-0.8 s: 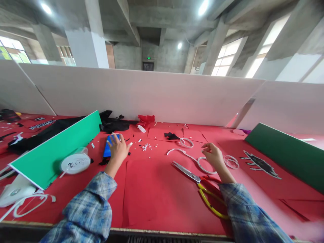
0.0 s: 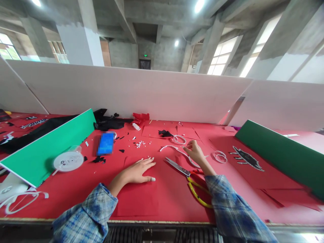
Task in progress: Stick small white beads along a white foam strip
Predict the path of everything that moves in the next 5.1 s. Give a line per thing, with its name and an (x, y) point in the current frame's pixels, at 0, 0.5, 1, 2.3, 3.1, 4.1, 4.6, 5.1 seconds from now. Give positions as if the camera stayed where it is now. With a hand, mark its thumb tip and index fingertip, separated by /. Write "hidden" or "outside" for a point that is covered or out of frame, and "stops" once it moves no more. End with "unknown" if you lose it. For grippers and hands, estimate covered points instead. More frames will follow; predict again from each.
white foam strip with beads: (186, 155) (186, 155) (185, 149) (183, 144) (181, 134) (140, 152) (145, 155) (147, 157)
left hand: (155, 180)/(156, 164) (154, 165)/(155, 160) (148, 156)/(149, 155) (163, 146)/(162, 142) (166, 146)/(166, 149) (145, 159)/(141, 164) (139, 165)/(132, 170) (132, 162)/(128, 168)
right hand: (185, 147)/(187, 144) (180, 149)/(180, 146) (177, 150)/(178, 147) (180, 153)/(182, 152) (179, 148)/(180, 146) (149, 162)/(149, 169) (152, 168)/(151, 172) (151, 171)/(151, 175)

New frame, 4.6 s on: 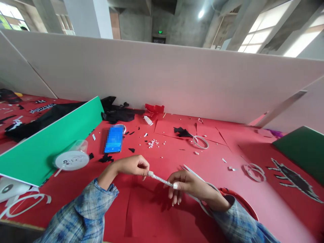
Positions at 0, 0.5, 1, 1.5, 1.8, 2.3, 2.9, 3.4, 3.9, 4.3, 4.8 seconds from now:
white foam strip with beads: (170, 184) (165, 182) (162, 183) (166, 179) (166, 179) (171, 179) (171, 179) (174, 175) (169, 175) (170, 173) (172, 174)
small white bead: hidden hidden hidden hidden (147, 144) (169, 172) (168, 173) (171, 172) hidden hidden hidden
left hand: (152, 177)/(143, 182) (143, 170)/(138, 176) (140, 159)/(132, 158) (149, 146)/(148, 147) (147, 143)/(147, 144) (167, 170)/(170, 169) (168, 173)/(168, 172) (167, 173)/(170, 170) (168, 173)/(169, 171) (168, 173)/(170, 171) (167, 174)/(172, 171)
right hand: (171, 186)/(167, 188) (167, 186)/(167, 191) (164, 184)/(163, 192) (167, 180)/(163, 186) (167, 180)/(165, 185) (170, 178)/(165, 180) (171, 178)/(164, 179) (175, 176)/(169, 179) (172, 178)/(163, 177) (173, 175)/(169, 179) (175, 176)/(171, 177)

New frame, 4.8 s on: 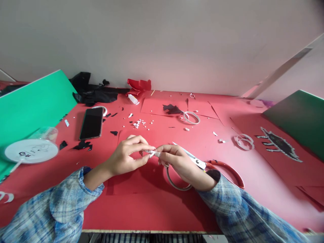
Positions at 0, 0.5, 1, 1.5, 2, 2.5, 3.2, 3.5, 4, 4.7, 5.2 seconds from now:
white foam strip with beads: (155, 153) (155, 154) (158, 151) (156, 152) (153, 153) (147, 159) (151, 153) (155, 153) (153, 154) (152, 163) (152, 152)
small white bead: hidden hidden hidden hidden hidden hidden (139, 124) (152, 150) (151, 151) hidden hidden
left hand: (150, 154)/(155, 150) (151, 156)/(157, 144) (149, 152)/(153, 140) (151, 154)/(158, 150) (145, 152)/(151, 148) (138, 127)/(137, 126) (139, 124)/(140, 124) (151, 151)/(152, 148) (150, 152)/(151, 150) (151, 154)/(147, 157) (142, 150)/(145, 153)
right hand: (158, 155)/(154, 156) (158, 151)/(160, 159) (163, 142)/(164, 157) (158, 148)/(158, 156) (156, 154)/(156, 160) (148, 161)/(145, 165) (153, 154)/(151, 158) (154, 153)/(150, 155) (152, 155)/(147, 155) (151, 162)/(143, 166) (154, 151)/(154, 161)

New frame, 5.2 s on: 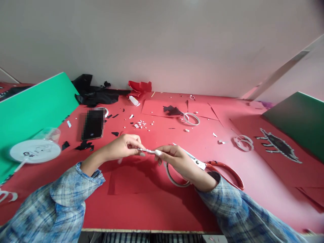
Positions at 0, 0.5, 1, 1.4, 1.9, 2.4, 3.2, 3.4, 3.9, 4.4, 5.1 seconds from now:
white foam strip with beads: (153, 153) (146, 161) (146, 163) (145, 163) (146, 164) (146, 163) (146, 163) (146, 163) (146, 163) (149, 160) (153, 159)
small white bead: hidden hidden hidden hidden hidden hidden hidden hidden (137, 124) (147, 148) (151, 156)
left hand: (143, 151)/(146, 154) (133, 127)/(136, 123) (134, 124)/(137, 123) (135, 124)/(138, 125) (136, 125)/(136, 129) (137, 125)/(136, 127) (135, 124)/(138, 122) (136, 124)/(138, 122) (139, 123)/(137, 124) (147, 148)/(150, 145) (149, 157)/(151, 159)
right hand: (155, 152)/(155, 161) (149, 164)/(145, 166) (150, 166)/(145, 168) (150, 166)/(145, 168) (149, 166)/(145, 169) (149, 166)/(146, 168) (149, 166)/(146, 168) (148, 166)/(145, 168) (149, 166)/(146, 168) (149, 161)/(147, 164) (151, 159)/(149, 164)

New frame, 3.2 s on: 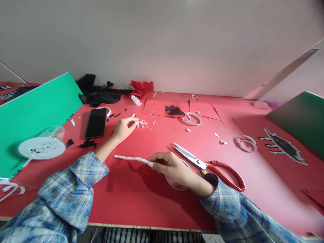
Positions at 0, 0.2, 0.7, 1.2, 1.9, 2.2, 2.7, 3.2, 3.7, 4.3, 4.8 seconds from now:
white foam strip with beads: (146, 161) (146, 161) (146, 162) (149, 158) (153, 157) (154, 157) (155, 152) (159, 151) (157, 154) stops
small white bead: hidden hidden (138, 123) (148, 146) (151, 154) (152, 154) hidden hidden hidden hidden hidden
left hand: (137, 123)/(139, 121) (138, 123)/(139, 121) (140, 122)/(138, 123) (148, 146)/(151, 144) (150, 155)/(151, 158) (150, 156)/(152, 159) (150, 153)/(155, 147) (150, 153)/(157, 148) (152, 158)/(159, 153) (150, 153)/(157, 149) (151, 156)/(158, 152)
right hand: (149, 164)/(146, 166) (149, 164)/(146, 167) (149, 164)/(146, 166) (150, 159)/(148, 163) (152, 157)/(149, 163) (152, 157)/(151, 163) (157, 153)/(154, 154) (164, 145)/(160, 156) (157, 153)/(159, 157) (164, 147)/(162, 156) (159, 155)/(159, 156)

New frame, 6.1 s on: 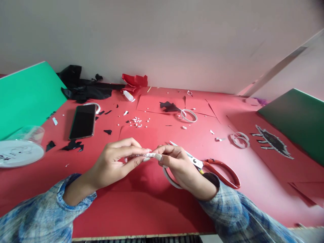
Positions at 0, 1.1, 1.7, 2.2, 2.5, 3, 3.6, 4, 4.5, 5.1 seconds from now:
white foam strip with beads: (155, 155) (153, 157) (157, 154) (151, 156) (151, 152) (144, 156) (140, 168) (140, 167) (139, 174) (142, 167)
left hand: (144, 158)/(153, 153) (148, 162)/(151, 160) (145, 158)/(150, 155) (147, 160)/(152, 146) (139, 151)/(140, 147) (115, 138)/(114, 141) (112, 145)/(110, 147) (115, 140)/(110, 135) (138, 121)/(137, 122) (138, 117)/(137, 117)
right hand: (155, 157)/(155, 158) (152, 155)/(155, 161) (162, 145)/(160, 160) (154, 150)/(156, 158) (156, 146)/(150, 161) (146, 160)/(143, 165) (138, 179)/(140, 176) (139, 173)/(137, 173) (139, 179)/(134, 180) (141, 172)/(137, 172)

